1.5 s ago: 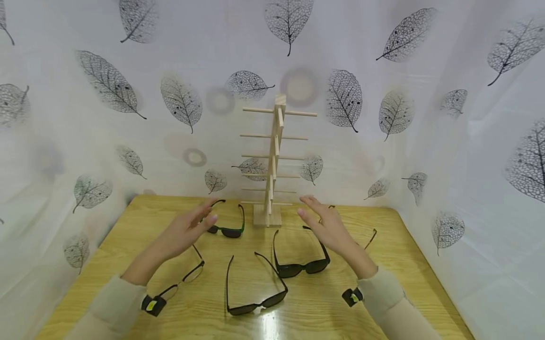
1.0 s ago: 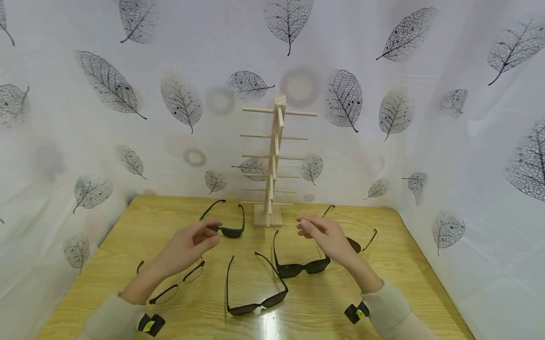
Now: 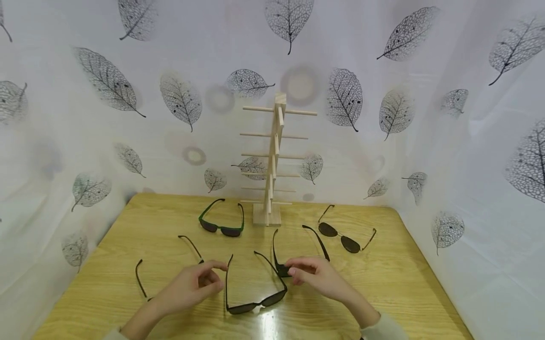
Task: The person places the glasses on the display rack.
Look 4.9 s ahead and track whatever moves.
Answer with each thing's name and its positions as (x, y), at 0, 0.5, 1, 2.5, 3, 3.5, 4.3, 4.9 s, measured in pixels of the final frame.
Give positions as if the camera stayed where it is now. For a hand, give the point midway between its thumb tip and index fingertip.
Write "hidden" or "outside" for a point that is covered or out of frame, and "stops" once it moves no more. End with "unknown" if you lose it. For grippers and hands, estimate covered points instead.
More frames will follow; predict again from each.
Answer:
black oval-lens sunglasses: (258, 302) (258, 302) (258, 303) (259, 280) (264, 268) (270, 248) (270, 226) (271, 218)
left hand: (225, 276) (229, 291) (232, 296) (233, 263) (239, 250) (244, 232) (248, 211) (249, 204)
right hand: (287, 269) (282, 280) (278, 286) (282, 267) (288, 257) (292, 238) (291, 217) (292, 209)

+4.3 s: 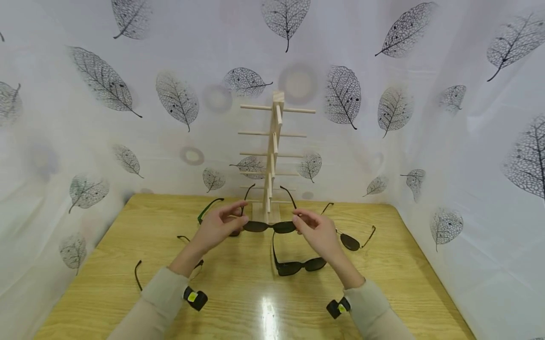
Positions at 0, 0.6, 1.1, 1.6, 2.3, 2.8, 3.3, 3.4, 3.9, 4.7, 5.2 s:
black oval-lens sunglasses: (270, 226) (271, 218) (269, 214) (269, 211) stops
left hand: (248, 211) (248, 204) (248, 199) (247, 197) (247, 196) (247, 196) (248, 196) (247, 195) (247, 195) (238, 207) (253, 233)
right hand: (291, 216) (291, 208) (289, 204) (288, 201) (288, 200) (288, 199) (288, 198) (288, 198) (288, 198) (303, 201) (316, 220)

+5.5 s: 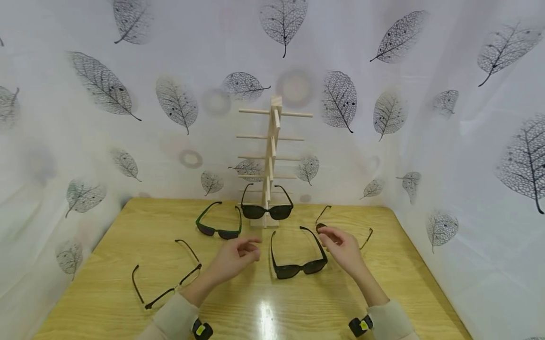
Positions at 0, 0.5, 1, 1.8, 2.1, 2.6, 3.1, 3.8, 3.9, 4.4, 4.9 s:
thick black square sunglasses: (301, 267) (301, 267) (302, 267) (301, 267) (304, 267) (313, 262) (324, 250) (320, 236) (317, 234) (301, 226) (287, 218)
left hand: (262, 247) (271, 258) (278, 264) (279, 264) (282, 264) (290, 256) (299, 243) (293, 227) (290, 225) (273, 219) (258, 210)
right hand: (318, 233) (323, 246) (322, 252) (321, 252) (325, 252) (337, 248) (349, 239) (348, 224) (345, 222) (328, 212) (313, 204)

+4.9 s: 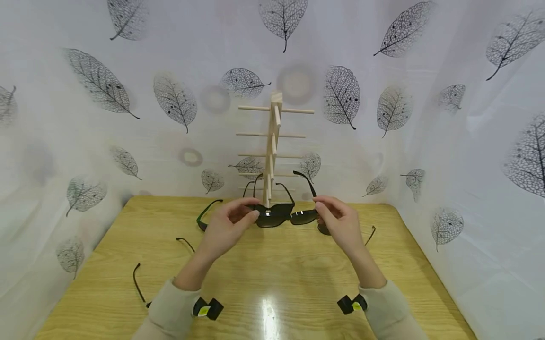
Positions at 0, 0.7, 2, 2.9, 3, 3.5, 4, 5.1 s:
thick black square sunglasses: (288, 217) (273, 200) (270, 193) stops
left hand: (259, 209) (244, 190) (244, 181) (243, 181) (243, 181) (238, 196) (265, 222) (309, 228)
right hand: (314, 203) (298, 189) (295, 183) (295, 181) (295, 181) (309, 189) (324, 205) (357, 231)

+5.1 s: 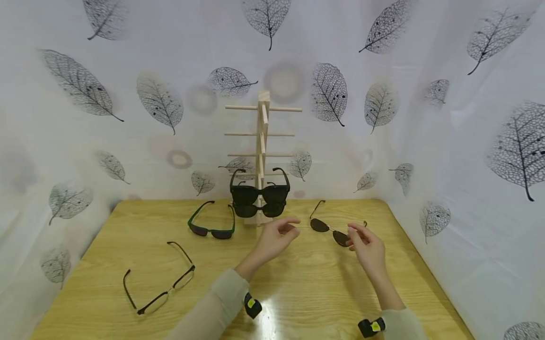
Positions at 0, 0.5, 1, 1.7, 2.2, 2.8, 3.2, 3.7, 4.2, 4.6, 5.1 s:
metal-frame aviator sunglasses: (330, 230) (330, 230) (329, 230) (330, 230) (331, 233) (334, 235) (339, 231) (343, 224) (345, 217) (340, 213) (327, 211)
left hand: (301, 226) (308, 221) (315, 219) (316, 221) (315, 224) (317, 226) (321, 222) (325, 215) (326, 209) (319, 203) (303, 199)
right hand: (348, 227) (354, 231) (357, 236) (355, 238) (355, 239) (356, 239) (362, 233) (369, 224) (372, 216) (368, 207) (356, 198)

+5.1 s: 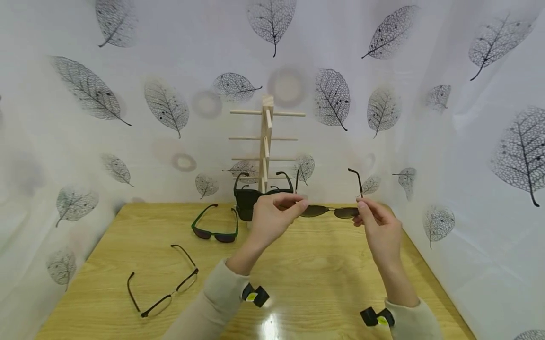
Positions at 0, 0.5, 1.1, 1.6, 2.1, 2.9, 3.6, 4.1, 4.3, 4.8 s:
metal-frame aviator sunglasses: (331, 210) (317, 205) (295, 199) (278, 192) (272, 182) (266, 178) stops
left hand: (307, 202) (290, 200) (265, 194) (250, 187) (242, 176) (238, 169) stops
right hand: (359, 202) (345, 196) (321, 190) (306, 183) (297, 176) (292, 172) stops

